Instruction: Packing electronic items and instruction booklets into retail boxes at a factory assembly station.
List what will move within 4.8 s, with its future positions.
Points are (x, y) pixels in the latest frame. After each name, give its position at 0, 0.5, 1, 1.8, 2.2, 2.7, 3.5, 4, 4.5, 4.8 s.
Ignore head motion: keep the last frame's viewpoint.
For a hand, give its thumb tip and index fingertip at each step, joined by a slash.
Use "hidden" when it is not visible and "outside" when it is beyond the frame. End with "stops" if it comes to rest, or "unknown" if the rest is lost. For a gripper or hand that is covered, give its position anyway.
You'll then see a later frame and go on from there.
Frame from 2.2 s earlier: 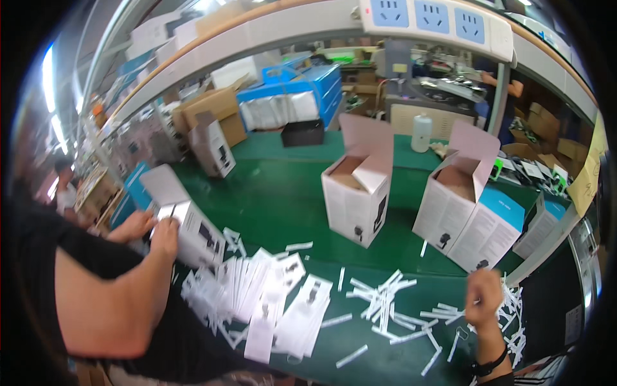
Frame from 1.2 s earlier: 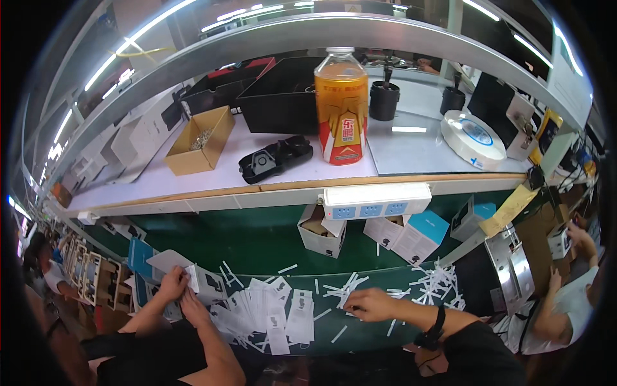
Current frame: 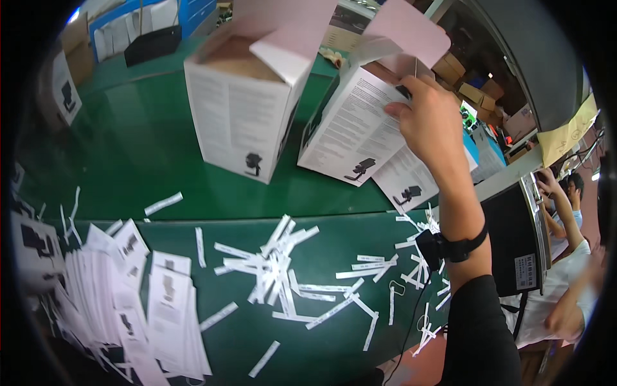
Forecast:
white retail box with blue lid: (359, 125) (381, 148) (385, 142) (395, 154) (417, 158) (423, 152) (442, 147) (439, 146) (445, 149) (455, 149)
white instruction booklet: (171, 311) (171, 311) (171, 311) (171, 311) (169, 291) (432, 161) (415, 116) (427, 126) hidden hidden
right hand: (399, 106)/(401, 94) (381, 142)/(391, 131) (413, 164)/(417, 153) (405, 160)/(417, 148) (412, 179)/(421, 155) (437, 158)/(444, 141) (446, 149)/(454, 132) (441, 151)/(446, 137) (448, 152)/(452, 139) (444, 157)/(442, 151)

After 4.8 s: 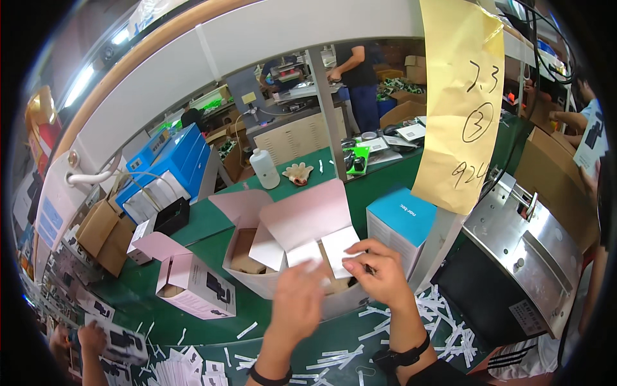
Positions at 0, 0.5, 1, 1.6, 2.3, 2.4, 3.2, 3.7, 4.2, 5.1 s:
white retail box with blue lid: (328, 272) (340, 266) (350, 267) (355, 263) (360, 261) (361, 262) (374, 252) (398, 236) stops
white retail box with blue lid: (254, 257) (254, 257) (254, 257) (254, 257) (254, 257) (254, 257) (254, 257) (282, 280) (263, 276) (295, 257)
white instruction booklet: outside outside outside outside outside outside outside outside outside (264, 195)
left hand: (310, 280)/(310, 261) (319, 268)/(262, 237) (345, 295)/(342, 264) (344, 277)/(346, 256) (353, 288)/(348, 264) (353, 289)/(347, 267) (350, 272)/(349, 261) (286, 237)/(279, 232) (244, 333)/(222, 318) (266, 212)/(251, 202)
right hand: (346, 267)/(348, 260) (360, 258)/(388, 204) (364, 286)/(364, 257) (373, 260)/(375, 247) (376, 273)/(378, 256) (377, 281)/(379, 259) (384, 259)/(385, 252) (323, 251)/(319, 231) (315, 263)/(302, 248) (318, 267)/(321, 248)

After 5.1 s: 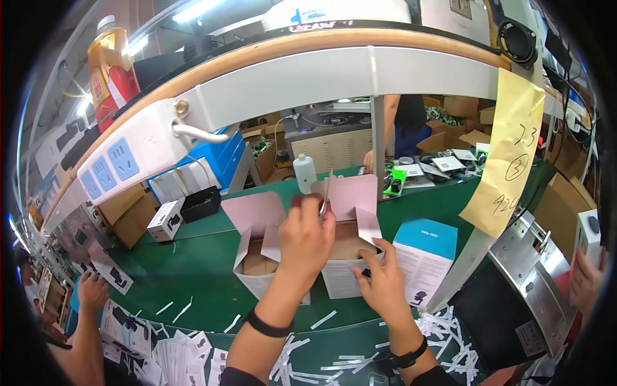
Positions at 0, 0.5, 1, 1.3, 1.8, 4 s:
white retail box with blue lid: (349, 257) (352, 251) (356, 249) (361, 252) (371, 255) (412, 254)
left hand: (325, 212)/(316, 200) (327, 221)/(312, 203) (345, 247)/(337, 228) (341, 231)/(331, 215) (365, 262)/(353, 233) (407, 256)/(396, 233)
right hand: (356, 271)/(363, 254) (362, 257)/(372, 231) (370, 255)/(373, 245) (379, 250)/(382, 240) (389, 258)/(391, 239) (427, 251)/(428, 244)

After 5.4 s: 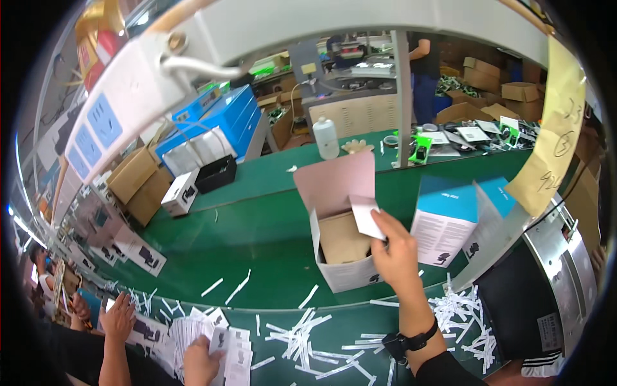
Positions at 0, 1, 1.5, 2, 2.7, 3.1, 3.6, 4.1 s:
white retail box with blue lid: (347, 246) (355, 244) (352, 239) (353, 227) (382, 244) (397, 234) (399, 242) (397, 242)
white instruction booklet: (218, 349) (327, 218) hidden hidden hidden hidden hidden hidden
left hand: (220, 355)/(206, 348) (322, 230)/(314, 230) (333, 233)/(308, 210) (349, 236)/(316, 204) (377, 265)/(373, 248) (398, 263)/(382, 246) (396, 260)/(375, 249) (389, 257)/(368, 241)
right hand: (375, 238)/(373, 213) (378, 236)/(384, 211) (368, 237)/(381, 209) (386, 228)/(395, 202) (397, 269)/(402, 235) (411, 265)/(417, 231) (409, 262)/(419, 235) (411, 259)/(420, 240)

